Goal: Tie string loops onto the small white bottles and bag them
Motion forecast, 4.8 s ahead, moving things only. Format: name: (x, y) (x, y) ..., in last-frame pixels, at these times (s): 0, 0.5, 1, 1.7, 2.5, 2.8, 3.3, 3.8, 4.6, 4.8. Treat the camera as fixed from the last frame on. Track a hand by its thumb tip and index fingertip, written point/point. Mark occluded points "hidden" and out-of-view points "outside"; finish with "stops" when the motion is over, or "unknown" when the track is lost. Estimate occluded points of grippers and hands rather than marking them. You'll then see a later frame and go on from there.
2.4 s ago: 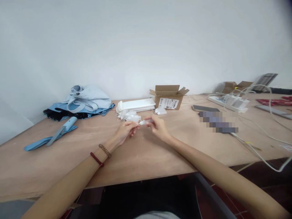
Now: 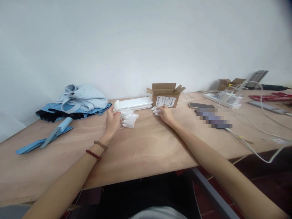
small white bottle: (157, 111) (148, 113) (145, 115) (145, 115) (144, 116) (144, 119) (143, 121) stops
left hand: (119, 114)/(114, 107) (136, 120)/(137, 117) (139, 122)/(139, 123) (138, 119)/(138, 120) (138, 120)/(137, 121) (138, 123)/(138, 125) (138, 124)/(137, 127) (138, 124)/(137, 127) (136, 120)/(136, 124) (136, 121)/(136, 126)
right hand: (159, 112)/(156, 110) (152, 109)/(153, 110) (149, 110)/(152, 112) (148, 110)/(151, 113) (147, 111)/(150, 114) (146, 114)/(149, 116) (145, 116)/(146, 120) stops

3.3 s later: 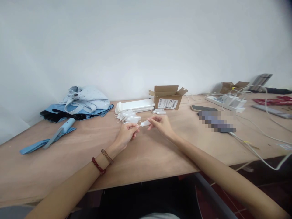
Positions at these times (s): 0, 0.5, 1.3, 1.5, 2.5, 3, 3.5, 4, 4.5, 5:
small white bottle: (146, 123) (145, 124) (145, 122) (145, 123) (131, 128) (131, 128) (131, 128) hidden hidden hidden
small white bottle: hidden hidden hidden hidden hidden (159, 112) (154, 114) (148, 116) (147, 118) (147, 119)
left hand: (141, 126)/(139, 129) (140, 126)/(139, 129) (138, 122)/(138, 126) (139, 123)/(139, 128) (126, 114)/(127, 116) (121, 115)/(123, 116) (125, 115)/(127, 113) (139, 120)/(139, 117) (140, 121)/(142, 123) (140, 122)/(142, 123)
right hand: (147, 118)/(148, 122) (146, 119)/(148, 123) (147, 117)/(149, 122) (147, 119)/(148, 123) (151, 117)/(151, 115) (162, 117)/(161, 115) unknown

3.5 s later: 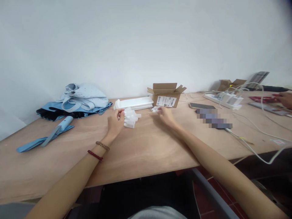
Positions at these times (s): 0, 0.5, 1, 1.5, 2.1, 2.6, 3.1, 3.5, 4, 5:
small white bottle: (153, 111) (146, 113) (145, 115) (145, 116) (143, 122) (143, 121) (143, 123) (143, 124) (143, 120) (129, 125)
left hand: (123, 112)/(125, 110) (137, 118)/(137, 114) (138, 118)/(140, 120) (138, 119)/(140, 120) (137, 125)/(140, 126) (138, 124)/(141, 124) (137, 125)/(138, 128) (137, 127)/(139, 130) (137, 124)/(139, 123) (121, 113)/(122, 110)

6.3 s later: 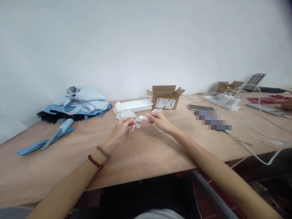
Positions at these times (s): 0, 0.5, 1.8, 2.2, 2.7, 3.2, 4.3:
small white bottle: (144, 118) (143, 121) (143, 120) (143, 120) (143, 121) stops
left hand: (136, 119)/(137, 119) (134, 120)/(136, 123) (135, 119)/(136, 123) (135, 119)/(136, 123) (135, 119)/(136, 124) (138, 124)/(138, 131) (137, 121)/(139, 127)

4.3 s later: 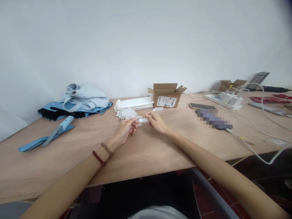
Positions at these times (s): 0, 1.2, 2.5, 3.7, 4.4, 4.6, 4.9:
small white bottle: (144, 120) (130, 130) stops
small white bottle: hidden (156, 110) (144, 114) (142, 116) (141, 118) stops
left hand: (137, 118)/(139, 124) (121, 111)/(121, 111) (135, 117)/(136, 116) (135, 117)/(131, 115) (136, 119)/(133, 118) stops
right hand: (146, 115)/(147, 119) (158, 114)/(157, 110) (148, 116)/(146, 115) (146, 116)/(144, 117) (146, 117)/(145, 119) stops

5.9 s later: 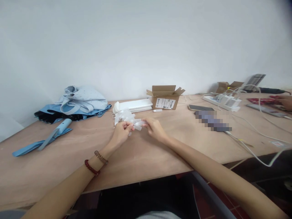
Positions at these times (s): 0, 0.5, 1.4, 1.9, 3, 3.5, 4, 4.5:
small white bottle: (140, 123) (139, 121) (131, 130) stops
small white bottle: (158, 111) (158, 111) (158, 111) (158, 111) (158, 111) (155, 114) (141, 118) (138, 122)
left hand: (134, 124)/(134, 128) (133, 121)/(134, 123) (125, 121)/(125, 120) (123, 121)/(124, 119) (124, 121)/(125, 120) (125, 121)/(127, 120) (131, 119)/(133, 122) (133, 118)/(133, 123)
right hand: (144, 124)/(140, 123) (143, 122)/(140, 121) (154, 118)/(154, 115) (156, 116)/(158, 110) (153, 115)/(155, 108) (158, 115)/(157, 114) (144, 120)/(141, 118) (142, 122)/(138, 120)

